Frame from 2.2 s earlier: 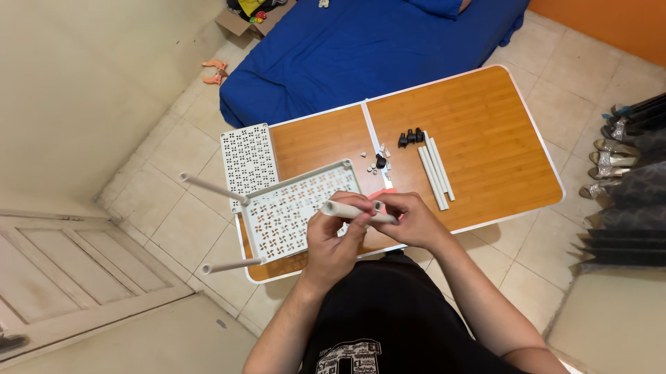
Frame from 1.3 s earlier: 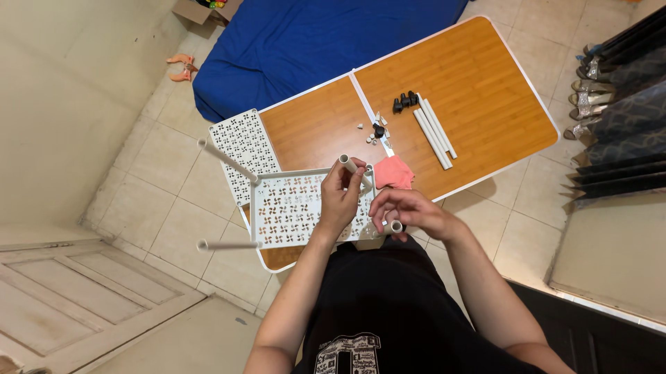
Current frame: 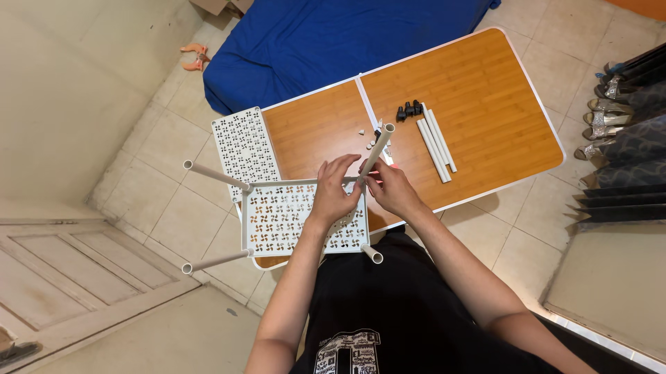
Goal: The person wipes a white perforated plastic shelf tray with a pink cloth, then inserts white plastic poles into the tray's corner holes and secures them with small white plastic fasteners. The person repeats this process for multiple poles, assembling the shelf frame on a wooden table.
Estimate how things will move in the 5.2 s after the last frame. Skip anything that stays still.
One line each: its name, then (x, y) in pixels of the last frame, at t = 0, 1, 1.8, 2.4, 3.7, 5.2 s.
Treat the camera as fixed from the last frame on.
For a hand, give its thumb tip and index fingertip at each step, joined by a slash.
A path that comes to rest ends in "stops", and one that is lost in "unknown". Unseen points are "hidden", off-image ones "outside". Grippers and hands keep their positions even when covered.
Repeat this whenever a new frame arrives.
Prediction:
white plastic pole: (376, 153) (375, 160) (362, 166) (362, 165) (357, 168) (353, 176)
left hand: (359, 183)/(358, 157) (360, 182)/(355, 174) (360, 188)/(353, 172) (358, 183)/(360, 174) (359, 186)/(354, 178) (359, 185)/(352, 181)
right hand: (366, 178)/(363, 167) (381, 149)/(366, 148) (367, 131)/(364, 150) (329, 141)/(327, 86) (358, 144)/(363, 169) (347, 156)/(365, 173)

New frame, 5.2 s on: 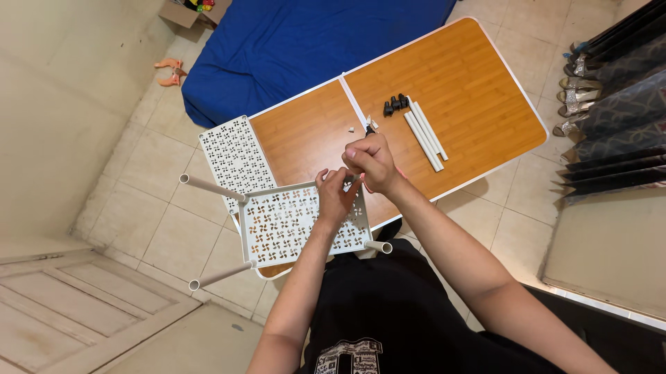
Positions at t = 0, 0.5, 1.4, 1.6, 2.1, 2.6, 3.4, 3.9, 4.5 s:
white perforated shelf tray with poles: (304, 221) (304, 218) (304, 221) (303, 222) (304, 220) (308, 227) (317, 229) stops
white plastic pole: (378, 245) (374, 245) (375, 245) (373, 246) (376, 243) (386, 241) (390, 235) (390, 236) (385, 247)
left hand: (362, 178)/(354, 175) (363, 179)/(357, 170) (363, 180)/(357, 175) (362, 179)/(355, 174) (354, 184)/(356, 173) (357, 181)/(354, 176) (365, 165)/(365, 156) (379, 156)/(375, 154) (390, 147)/(370, 170)
right hand: (352, 149)/(370, 164) (364, 141)/(367, 157) (362, 144)/(373, 159) (358, 140)/(361, 161) (358, 138)/(356, 160) (351, 145)/(359, 165) (363, 135)/(365, 156) (376, 164)/(370, 143) (352, 186)/(346, 180)

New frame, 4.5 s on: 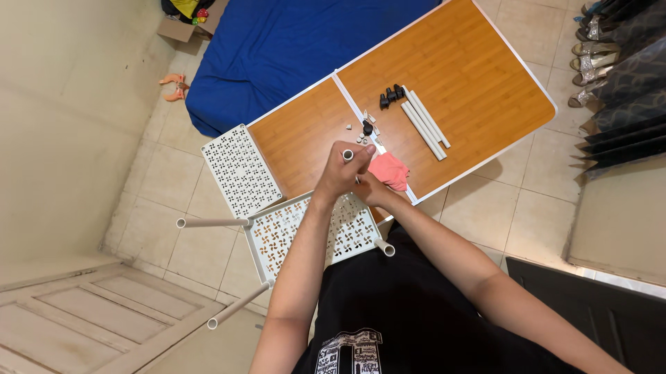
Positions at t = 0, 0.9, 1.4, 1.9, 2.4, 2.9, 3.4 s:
left hand: (371, 148)/(356, 172) (365, 138)/(358, 165) (361, 144)/(346, 174) (350, 137)/(352, 168) (360, 142)/(357, 156) (340, 184)/(334, 151) (354, 185)/(352, 176)
right hand: (349, 186)/(343, 180) (344, 191)/(342, 182) (345, 188)/(337, 177) (343, 189)/(342, 183) (348, 187)/(341, 182) (342, 181)/(337, 161) (341, 158)/(353, 172)

